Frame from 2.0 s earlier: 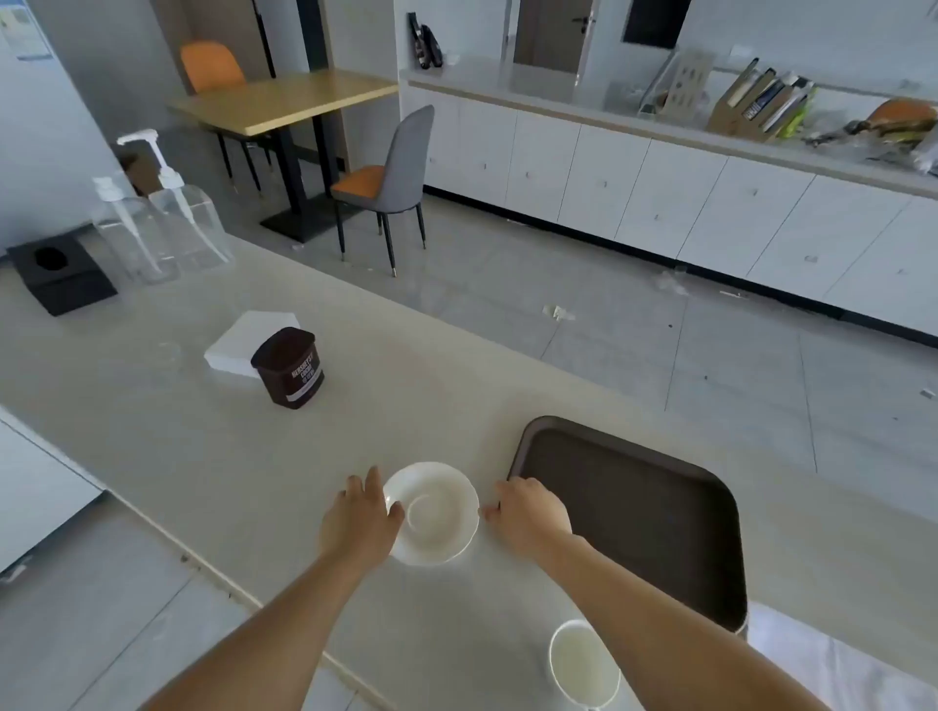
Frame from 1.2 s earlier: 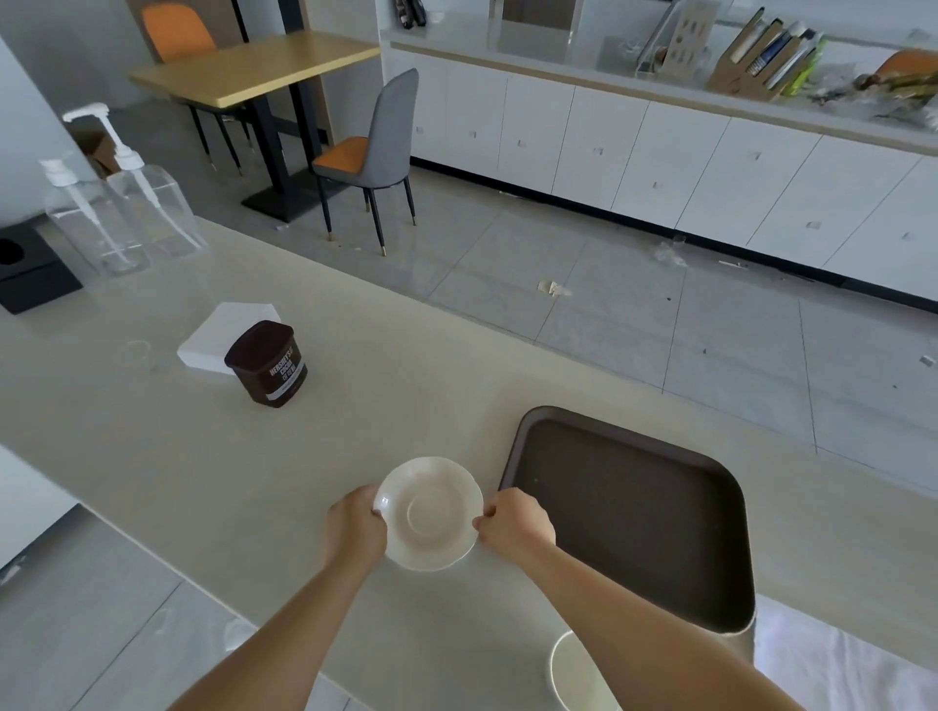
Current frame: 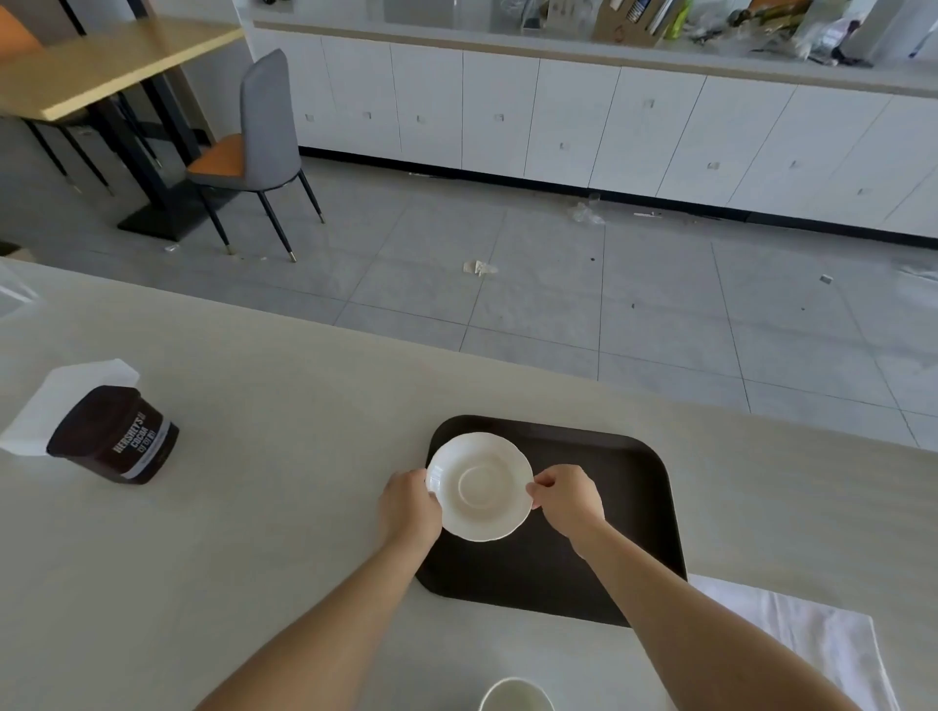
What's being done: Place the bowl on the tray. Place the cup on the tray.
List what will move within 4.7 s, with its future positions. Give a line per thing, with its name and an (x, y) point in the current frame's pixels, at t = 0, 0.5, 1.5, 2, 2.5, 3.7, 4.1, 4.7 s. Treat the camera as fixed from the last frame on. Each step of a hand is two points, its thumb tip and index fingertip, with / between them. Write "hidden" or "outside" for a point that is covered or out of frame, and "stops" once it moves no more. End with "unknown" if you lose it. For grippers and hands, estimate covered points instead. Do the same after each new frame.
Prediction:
white cup with handle: (516, 699) (516, 699) (516, 699) (516, 699) (526, 693) (571, 524) stops
left hand: (418, 500)/(425, 506) (419, 497)/(423, 480) (392, 577)/(387, 536) (392, 577)/(383, 535) (393, 574)/(383, 532) (394, 576)/(384, 531) (395, 577)/(385, 531) (404, 642)/(408, 600)
right hand: (532, 485)/(526, 494) (534, 490)/(527, 489) (549, 628)/(549, 643) outside outside (567, 560)/(570, 588) (569, 564)/(577, 584) outside

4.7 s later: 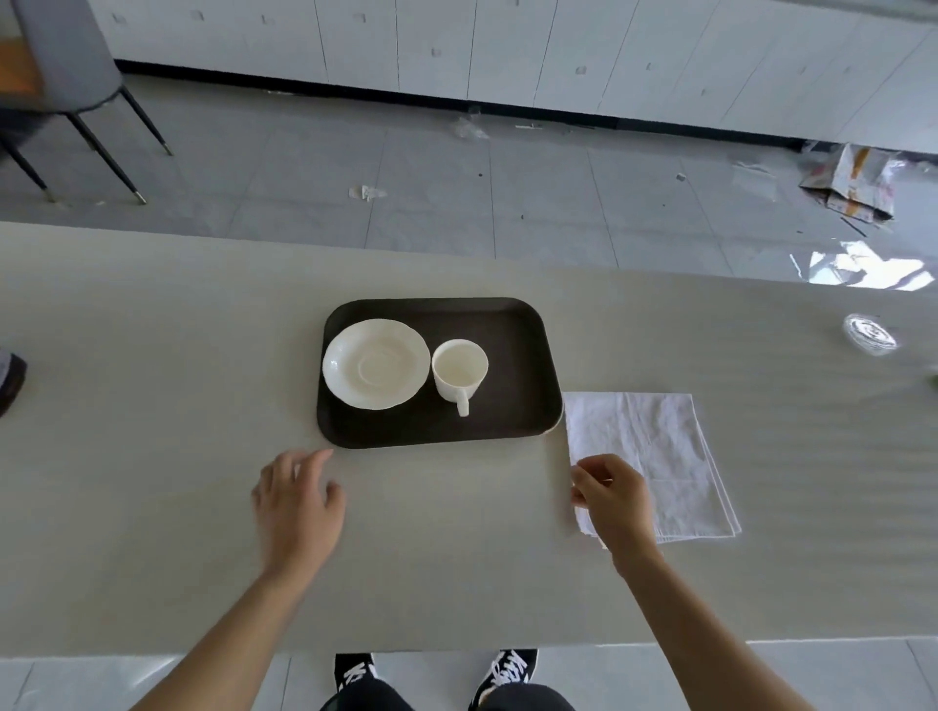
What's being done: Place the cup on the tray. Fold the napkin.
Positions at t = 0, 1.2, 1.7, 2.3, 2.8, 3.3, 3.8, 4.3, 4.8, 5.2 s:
white cloth napkin: (654, 462) (646, 473) (644, 499) (630, 485) (632, 482) (624, 482) (622, 486) (630, 482) stops
left hand: (325, 494)/(322, 461) (575, 539)/(585, 539) (582, 512)/(583, 513) (579, 476)/(561, 426) (566, 483)/(582, 461) (608, 517)/(588, 465) (570, 490)/(539, 478) (575, 486)/(572, 495) (574, 487)/(571, 482) (586, 486)/(589, 474)
right hand: (579, 471)/(574, 474) (707, 515)/(724, 472) (747, 577)/(721, 553) (693, 482)/(699, 486) (696, 469)/(703, 464) (647, 481)/(674, 441) (632, 492)/(652, 444) (623, 475)/(628, 436) (645, 502)/(636, 471) (688, 479)/(694, 466)

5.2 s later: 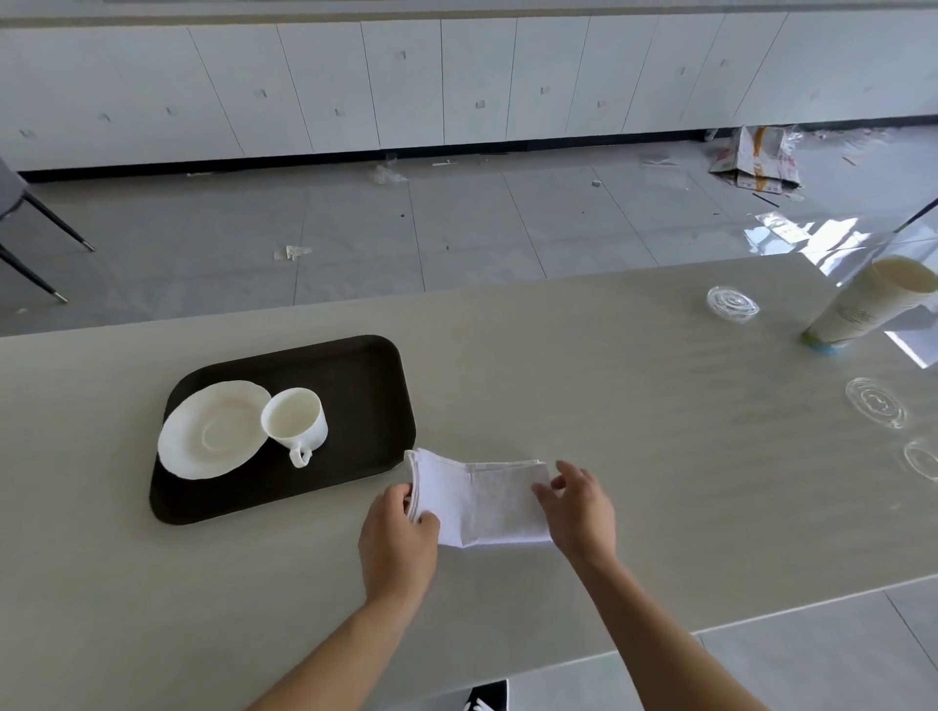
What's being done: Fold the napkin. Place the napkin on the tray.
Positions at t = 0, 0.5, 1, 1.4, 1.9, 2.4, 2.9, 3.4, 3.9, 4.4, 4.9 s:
white cloth napkin: (481, 500) (498, 489) (488, 495) (487, 514) (488, 516) (494, 515) (483, 523) (479, 526) (421, 459) (390, 416) (381, 404)
left hand: (420, 518)/(422, 505) (494, 529)/(504, 520) (539, 590)/(521, 527) (485, 579)/(481, 542) (484, 550)/(483, 529) (527, 540)/(514, 476) (459, 537)/(447, 574) (455, 557)/(450, 566) (401, 481)/(376, 468) (376, 440)/(362, 437) (372, 438)/(374, 428)
right hand: (544, 487)/(554, 472) (540, 486)/(539, 506) (504, 472)/(503, 457) (522, 522)/(530, 530) (512, 530)/(525, 524) (535, 555)/(523, 553) (520, 551)/(526, 551) (517, 565)/(526, 562) (460, 488)/(466, 484) (430, 429)/(429, 422) (420, 409)/(419, 403)

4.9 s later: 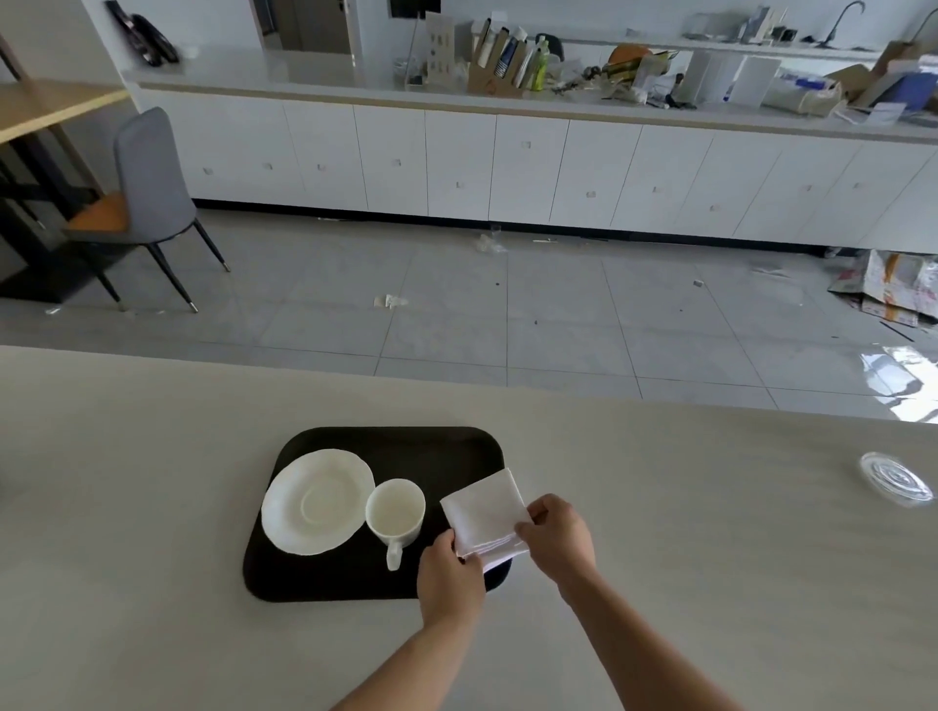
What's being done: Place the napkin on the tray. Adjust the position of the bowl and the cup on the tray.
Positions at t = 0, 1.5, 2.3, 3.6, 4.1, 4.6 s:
shallow white bowl: (318, 501) (318, 501) (320, 500) (322, 470) stops
white cloth napkin: (487, 517) (307, 512) stops
left hand: (471, 553)/(473, 540) (230, 578)/(224, 553) stops
right hand: (525, 531)/(526, 524) (363, 452)/(371, 456) (370, 467)/(365, 466) (374, 444)/(369, 445) (425, 456)/(410, 461) (390, 555)/(409, 570)

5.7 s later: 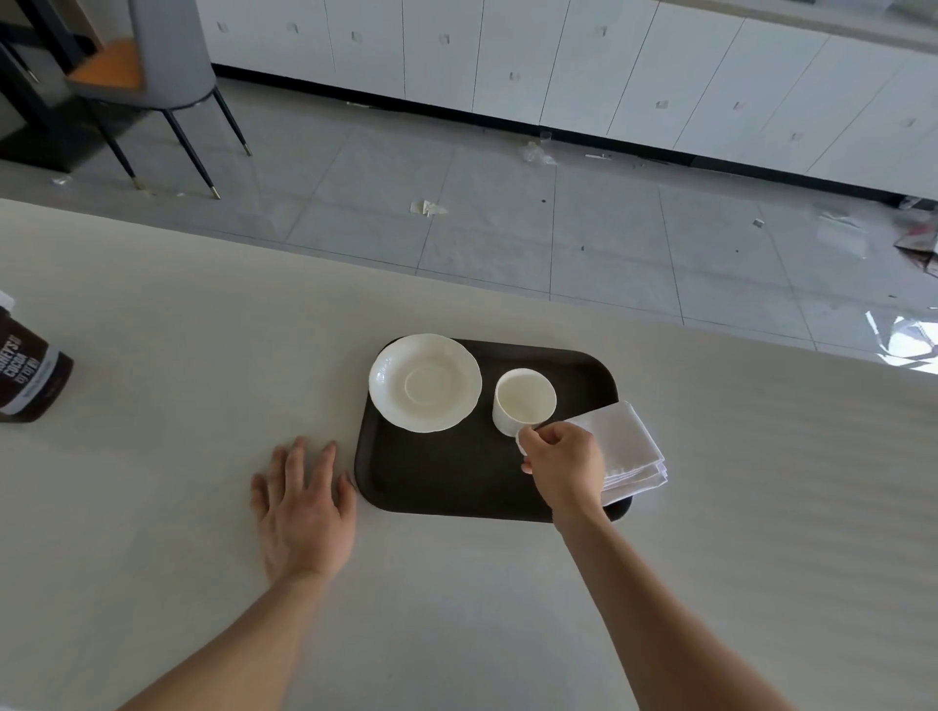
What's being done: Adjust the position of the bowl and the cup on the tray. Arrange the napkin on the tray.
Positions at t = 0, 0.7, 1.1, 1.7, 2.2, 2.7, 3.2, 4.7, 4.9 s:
white cup with handle: (523, 402) (518, 382) stops
white cloth napkin: (623, 450) (623, 450) (623, 450) (623, 450) (623, 450) (623, 450) (695, 468) (620, 415) (621, 406)
left hand: (338, 482)/(323, 454) (338, 481)/(323, 455) (338, 482)/(323, 454) (337, 483)/(323, 455) (339, 483)/(325, 455) (447, 511)/(446, 487) (576, 465)/(581, 487) (567, 460)/(562, 434) (573, 458)/(591, 426)
right hand: (527, 428)/(527, 454) (518, 410)/(521, 432) (516, 410)/(519, 432) (512, 405)/(515, 431) (551, 421)/(548, 431) (670, 466)/(661, 467) (647, 436)/(649, 441) (606, 469)/(604, 451) (602, 457)/(609, 455)

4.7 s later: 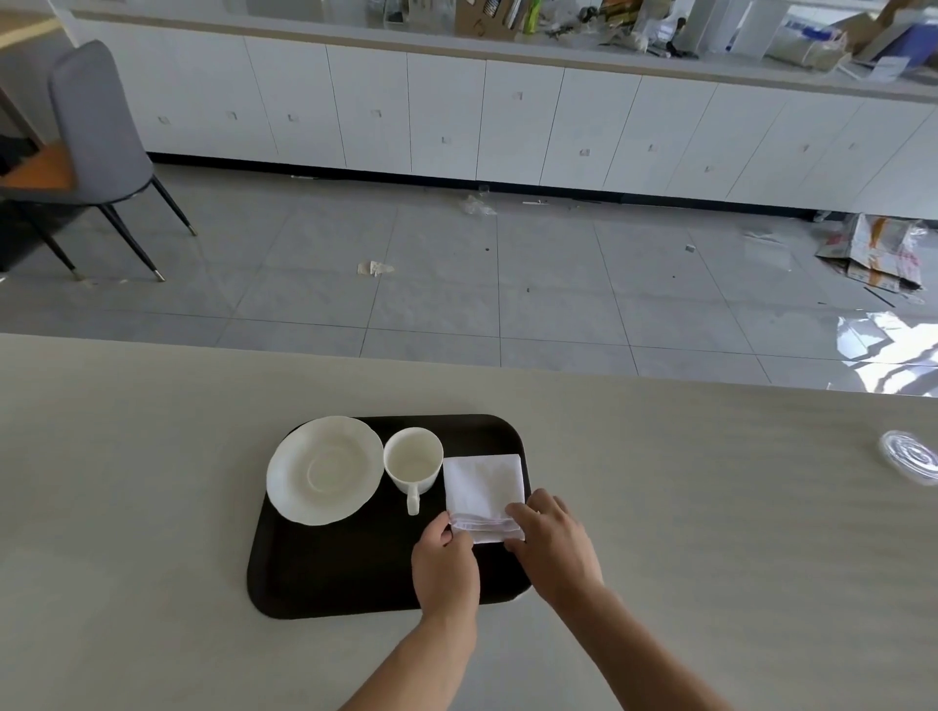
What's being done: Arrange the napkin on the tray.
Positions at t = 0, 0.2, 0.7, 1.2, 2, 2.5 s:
white cloth napkin: (485, 495) (484, 488) (480, 470) stops
left hand: (463, 538)/(462, 508) (468, 535)/(480, 500) (478, 533)/(465, 490) (503, 554)/(506, 497) (498, 569)/(490, 511) (501, 562)/(493, 503)
right hand: (514, 536)/(513, 517) (509, 524)/(516, 521) (506, 501)/(516, 505) (506, 472)/(515, 453) (500, 472)/(503, 443) (502, 491)/(504, 454)

